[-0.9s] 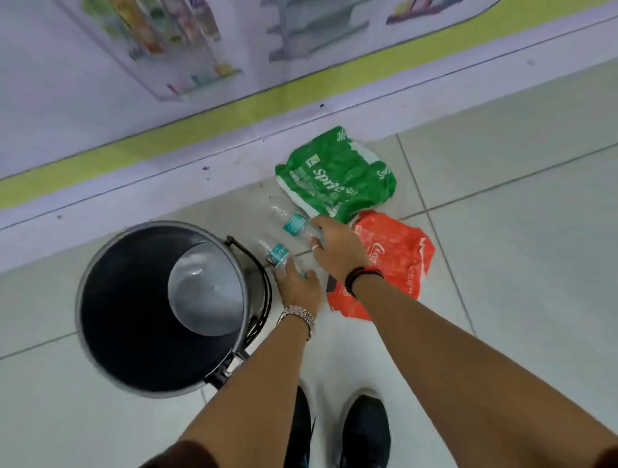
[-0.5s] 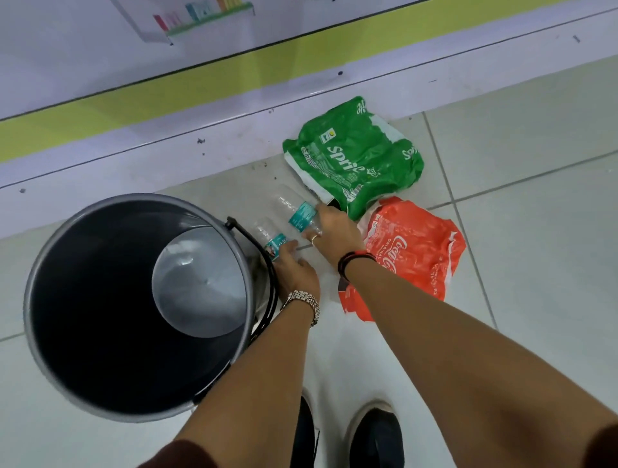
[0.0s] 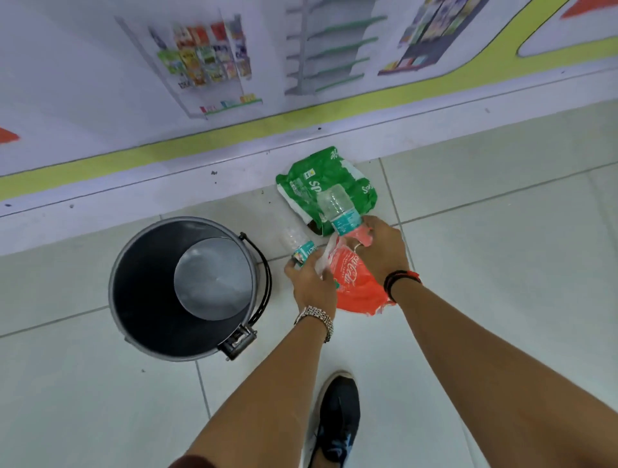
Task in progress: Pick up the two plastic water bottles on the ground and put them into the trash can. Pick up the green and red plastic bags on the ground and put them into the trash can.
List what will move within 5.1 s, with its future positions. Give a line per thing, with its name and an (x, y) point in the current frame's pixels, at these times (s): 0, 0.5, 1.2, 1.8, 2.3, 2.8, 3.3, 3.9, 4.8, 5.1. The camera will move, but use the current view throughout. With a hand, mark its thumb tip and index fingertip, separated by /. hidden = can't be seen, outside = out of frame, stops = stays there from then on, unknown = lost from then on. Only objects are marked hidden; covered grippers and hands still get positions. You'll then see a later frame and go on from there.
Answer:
clear plastic water bottle with teal label: (303, 251) (168, 290) (186, 289) (188, 272) stops
clear plastic water bottle with teal label: (345, 219) (237, 251) (208, 260) (218, 265) (218, 265) (218, 265) (218, 265) (218, 265) (218, 265) hidden
green Sprite plastic bag: (325, 185) (325, 185) (325, 185) (325, 185) (325, 185) (333, 189) (294, 154) (110, 275) (184, 274) (174, 300)
red Coca-Cola plastic bag: (355, 277) (355, 277) (355, 277) (355, 277) (355, 277) (365, 270) (414, 257) (260, 190) (216, 171) (114, 237)
left hand: (326, 267)/(322, 247) (177, 306)/(162, 279) (177, 305)/(167, 287) (292, 280)/(298, 252) (330, 230)/(312, 223) (325, 218)/(321, 223) (278, 203)/(272, 211) (107, 326)/(98, 320) (181, 305)/(179, 294) (140, 331)/(153, 315)
right hand: (348, 238)/(358, 223) (229, 274)/(253, 247) (219, 269)/(217, 249) (375, 280)/(368, 260) (398, 266)/(419, 265) (390, 272)/(394, 269) (448, 276)/(451, 271) (331, 207)/(336, 200) (295, 194)/(292, 185) (196, 281)/(172, 267)

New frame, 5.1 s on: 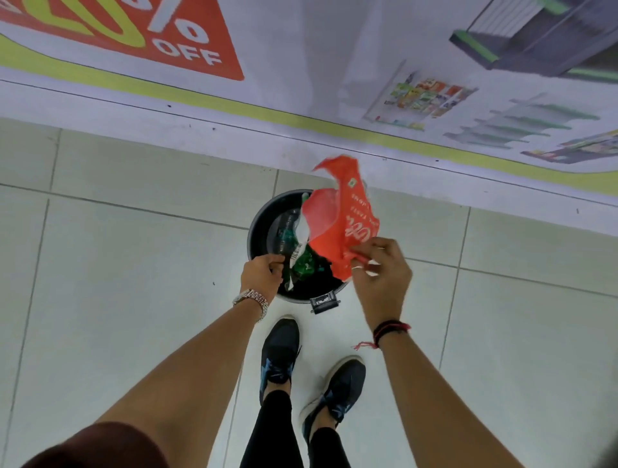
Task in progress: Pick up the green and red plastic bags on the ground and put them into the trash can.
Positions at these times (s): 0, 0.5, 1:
red Coca-Cola plastic bag: (340, 216) (317, 234) (312, 242)
left hand: (274, 268)/(283, 260) (259, 272)/(262, 264) (271, 260)/(272, 252)
right hand: (358, 263)/(351, 247) (315, 274)/(300, 260) (291, 268)/(292, 252)

